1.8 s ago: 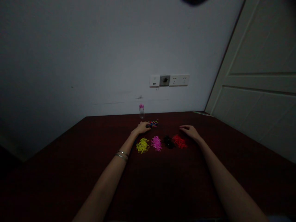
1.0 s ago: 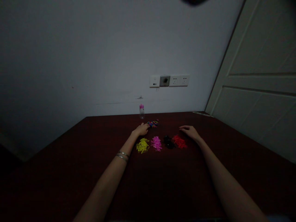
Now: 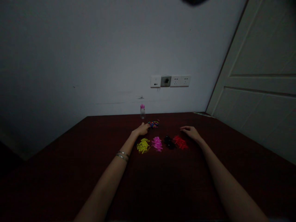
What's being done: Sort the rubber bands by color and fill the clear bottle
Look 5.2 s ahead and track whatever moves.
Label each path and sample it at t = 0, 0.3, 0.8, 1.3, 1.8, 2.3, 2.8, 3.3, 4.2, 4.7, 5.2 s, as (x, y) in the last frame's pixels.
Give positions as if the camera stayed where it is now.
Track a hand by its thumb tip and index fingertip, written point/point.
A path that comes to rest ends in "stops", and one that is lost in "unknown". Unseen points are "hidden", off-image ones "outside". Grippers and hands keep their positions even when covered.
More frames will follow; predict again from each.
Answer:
yellow rubber band: hidden hidden (148, 128) (147, 127) (148, 124) (149, 124) (147, 122) (141, 138) hidden hidden (143, 138)
right hand: (182, 130)/(180, 129) (182, 130)/(180, 129) (182, 130)/(180, 129) (182, 130)/(180, 129) (182, 130)/(180, 129) (182, 130)/(180, 129) (182, 130)/(180, 129) (182, 130)/(180, 129) (182, 129)/(180, 129) (153, 136)/(146, 136) (148, 137)/(143, 139)

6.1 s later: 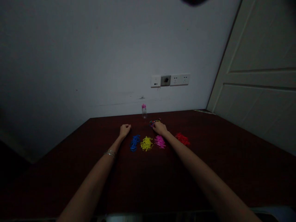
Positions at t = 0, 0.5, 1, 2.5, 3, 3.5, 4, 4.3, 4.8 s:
red rubber band: hidden (156, 125) (161, 121) hidden hidden hidden hidden hidden hidden
left hand: (131, 125)/(131, 129) (130, 125)/(131, 129) (130, 125)/(131, 129) (133, 125)/(133, 127) (153, 125)/(151, 122) (153, 123)/(151, 124) (150, 122)/(151, 122) stops
right hand: (154, 127)/(154, 128) (155, 125)/(154, 126) (162, 117)/(162, 119) (182, 123)/(181, 120) (187, 128)/(188, 125) (188, 128)/(188, 127) stops

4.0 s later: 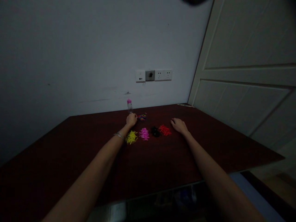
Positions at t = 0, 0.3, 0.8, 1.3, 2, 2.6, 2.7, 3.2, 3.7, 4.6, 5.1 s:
red rubber band: hidden (137, 116) (137, 117) (136, 117) (135, 118) (157, 123) (162, 125) hidden hidden hidden hidden
left hand: (136, 117)/(137, 118) (136, 115)/(137, 116) (136, 117)/(137, 117) (135, 119)/(137, 117) (135, 118)/(136, 117) (155, 123)/(157, 122) (159, 125)/(162, 124) (153, 120)/(155, 118) (121, 115)/(121, 114) (116, 118)/(120, 120) (118, 118)/(120, 121)
right hand: (171, 121)/(171, 121) (171, 121)/(172, 121) (172, 121)/(172, 121) (172, 122)/(172, 121) (171, 122)/(171, 121) (171, 122)/(172, 120) (171, 122)/(172, 121) (172, 122)/(172, 121) (171, 122)/(172, 121) (169, 120)/(168, 117) (146, 124)/(142, 120)

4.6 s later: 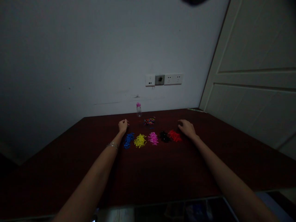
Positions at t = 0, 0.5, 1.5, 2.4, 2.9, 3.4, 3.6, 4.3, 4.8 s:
blue rubber band: hidden (153, 127) (158, 116) (133, 129) hidden hidden hidden hidden hidden
pink rubber band: hidden hidden hidden hidden hidden hidden (144, 124) (139, 120) (147, 122)
left hand: (126, 120)/(128, 122) (127, 120)/(129, 123) (126, 120)/(129, 123) (127, 121)/(130, 124) (129, 122)/(131, 124) (144, 126)/(143, 125) (143, 125)/(144, 125) (141, 116)/(141, 117) (147, 122)/(146, 124)
right hand: (179, 125)/(177, 121) (155, 128)/(151, 123) (158, 116)/(159, 112) (137, 129)/(132, 125) (178, 123)/(176, 120) (181, 125)/(180, 123) stops

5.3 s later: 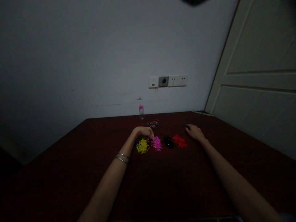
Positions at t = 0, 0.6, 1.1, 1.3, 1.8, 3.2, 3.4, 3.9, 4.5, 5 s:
black rubber band: hidden hidden hidden hidden hidden (158, 123) (159, 123) (165, 123) (170, 134) hidden
left hand: (153, 141)/(153, 141) (136, 122)/(135, 125) (130, 124)/(131, 127) (130, 125)/(131, 128) (130, 125)/(131, 128) (131, 125)/(131, 128) (130, 125)/(131, 128) (131, 125)/(131, 128) (131, 125)/(131, 128) (137, 126)/(137, 128)
right hand: (186, 128)/(185, 126) (186, 128)/(185, 126) (186, 128)/(185, 126) (186, 127)/(184, 124) (155, 128)/(153, 126) (158, 125)/(159, 126) (161, 125)/(160, 125) (166, 121)/(166, 122) (171, 131)/(172, 133) (172, 132)/(170, 132)

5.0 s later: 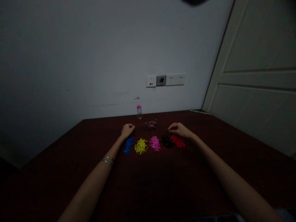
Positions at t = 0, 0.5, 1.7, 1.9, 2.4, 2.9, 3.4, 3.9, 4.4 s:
black rubber band: hidden hidden (156, 133) (163, 137) hidden hidden hidden hidden hidden
left hand: (135, 126)/(135, 129) (148, 130)/(150, 128) (156, 132)/(156, 132) (162, 136)/(162, 137) (148, 126)/(148, 126) (124, 124)/(126, 126) stops
right hand: (170, 132)/(168, 131) (180, 129)/(177, 128) (181, 129)/(178, 129) (181, 129)/(178, 128) (181, 129)/(178, 129) (180, 129)/(178, 128) (162, 127)/(160, 126) (156, 129)/(154, 127) (159, 125)/(157, 122)

